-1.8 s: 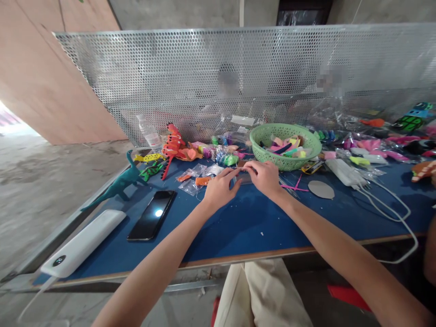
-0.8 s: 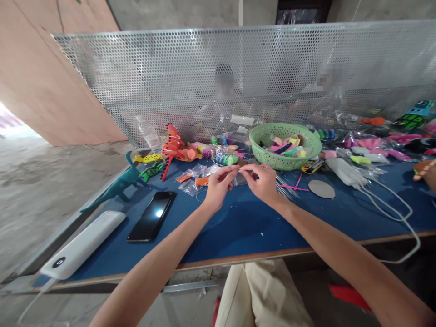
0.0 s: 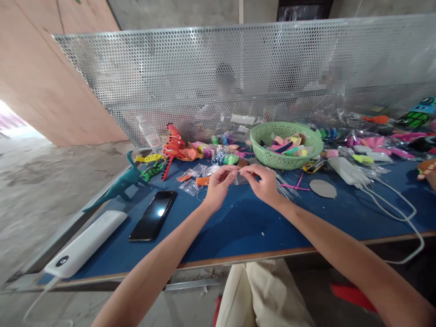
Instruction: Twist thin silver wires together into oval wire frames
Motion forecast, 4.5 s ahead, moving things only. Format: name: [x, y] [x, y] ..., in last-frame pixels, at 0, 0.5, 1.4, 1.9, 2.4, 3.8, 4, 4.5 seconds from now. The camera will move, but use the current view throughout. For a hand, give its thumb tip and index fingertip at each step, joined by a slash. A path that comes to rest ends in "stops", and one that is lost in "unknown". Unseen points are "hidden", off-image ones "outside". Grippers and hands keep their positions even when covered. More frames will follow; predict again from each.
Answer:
left hand: [238, 172]/[238, 169] [238, 171]/[240, 170] [235, 169]/[238, 172] [236, 172]/[238, 172] [235, 172]/[238, 174] [234, 179]/[236, 179] stops

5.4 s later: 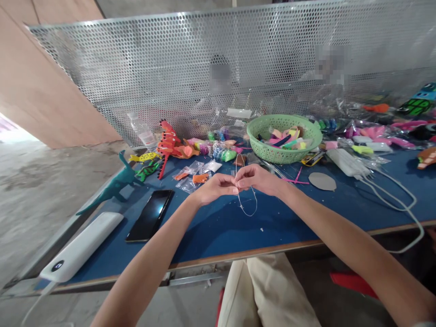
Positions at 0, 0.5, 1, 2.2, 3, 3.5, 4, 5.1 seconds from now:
thin silver wire loop: [245, 193] [243, 198] [242, 191] [237, 181] [238, 186] [234, 176] [233, 175] [234, 180]
left hand: [240, 192]/[242, 189] [238, 196]/[240, 192] [239, 194]/[238, 191] [236, 177]/[235, 175] [236, 178]/[240, 170] [230, 177]/[233, 166] [232, 177]/[233, 169] [232, 176]/[236, 168]
right hand: [237, 185]/[235, 182] [237, 188]/[238, 187] [236, 187]/[238, 186] [238, 172]/[237, 174] [241, 169]/[241, 169] [241, 174]/[237, 169] [239, 175]/[235, 176] [240, 171]/[237, 173]

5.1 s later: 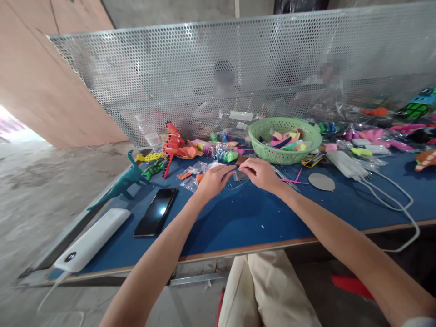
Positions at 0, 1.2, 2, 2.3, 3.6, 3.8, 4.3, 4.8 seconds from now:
left hand: [234, 175]/[238, 168] [245, 183]/[237, 158] [234, 170]/[238, 166] [233, 169]/[234, 168] [232, 166]/[228, 177] [231, 166]/[230, 174] [227, 163]/[231, 166] [228, 170]/[227, 175]
right hand: [242, 170]/[239, 172] [247, 165]/[245, 167] [251, 163]/[245, 167] [248, 163]/[244, 163] [242, 173]/[237, 174] [244, 171]/[239, 171] [242, 173]/[240, 174] [239, 164]/[237, 170]

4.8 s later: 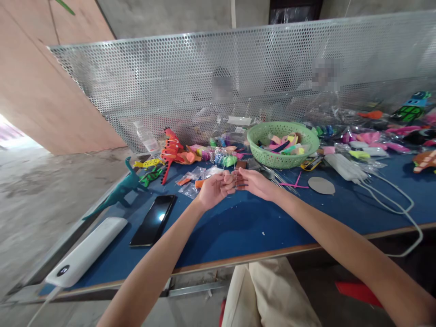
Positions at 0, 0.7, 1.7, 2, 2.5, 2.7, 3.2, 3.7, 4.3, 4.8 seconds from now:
thin silver wire loop: [236, 180] [237, 183] [235, 189] [235, 187] [232, 189] [231, 193] [227, 194] [223, 197] [208, 194] [219, 180]
left hand: [227, 176]/[226, 181] [232, 176]/[233, 174] [236, 177]/[242, 175] [237, 177]/[244, 180] [235, 177]/[240, 178] [236, 178]/[243, 186] [236, 180]/[243, 187] [235, 180]/[242, 187] [210, 165]/[213, 165] [220, 170]/[217, 171]
right hand: [239, 169]/[236, 176] [243, 169]/[243, 172] [246, 165]/[240, 167] [249, 163]/[243, 168] [244, 174]/[238, 164] [243, 179]/[235, 171] [244, 172]/[238, 173] [243, 170]/[238, 173] [247, 165]/[245, 169] [238, 177]/[237, 175]

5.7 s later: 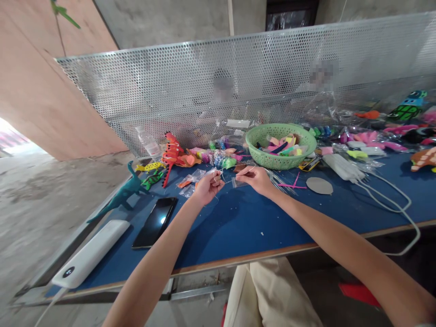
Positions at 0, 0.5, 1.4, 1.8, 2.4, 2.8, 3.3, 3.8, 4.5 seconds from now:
thin silver wire loop: [217, 182] [209, 197] [208, 199] stops
left hand: [219, 172]/[217, 174] [218, 172]/[218, 173] [209, 176]/[208, 180] [229, 195]/[228, 176] [229, 191]/[230, 178] [228, 191]/[230, 179] [228, 191]/[230, 182] [227, 189]/[232, 186] [226, 191]/[231, 188]
right hand: [237, 178]/[238, 177] [246, 169]/[247, 171] [249, 182]/[246, 178] [246, 183]/[248, 184] [248, 183]/[242, 178] [244, 178]/[243, 180] [245, 179]/[242, 177] [246, 169]/[244, 171] [244, 174]/[242, 177]

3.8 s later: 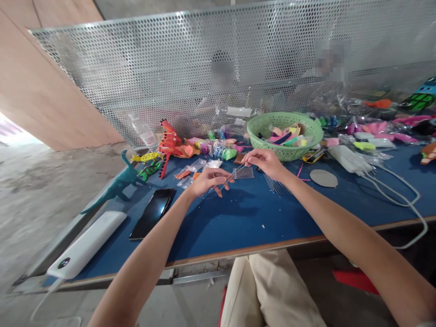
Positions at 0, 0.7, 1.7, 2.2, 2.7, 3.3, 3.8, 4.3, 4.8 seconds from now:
straight thin silver wire: [234, 174] [235, 174] [232, 175] [231, 164] [230, 168] hidden hidden hidden hidden
teal toy dinosaur: [120, 183] [120, 183] [120, 183] [120, 183] [97, 142] [207, 149] [206, 153] [215, 155] [210, 145]
left hand: [227, 180]/[232, 177] [225, 183]/[231, 179] [228, 186]/[231, 179] [127, 174]/[108, 171] [120, 151]/[119, 151] [214, 144]/[220, 143] [220, 157]/[220, 160] unknown
right hand: [248, 160]/[245, 162] [245, 164]/[243, 168] [244, 165]/[240, 169] [247, 156]/[242, 158] [240, 173]/[238, 176] [233, 172]/[229, 175] [235, 172]/[234, 177] [235, 171]/[235, 176] [236, 174]/[231, 174]

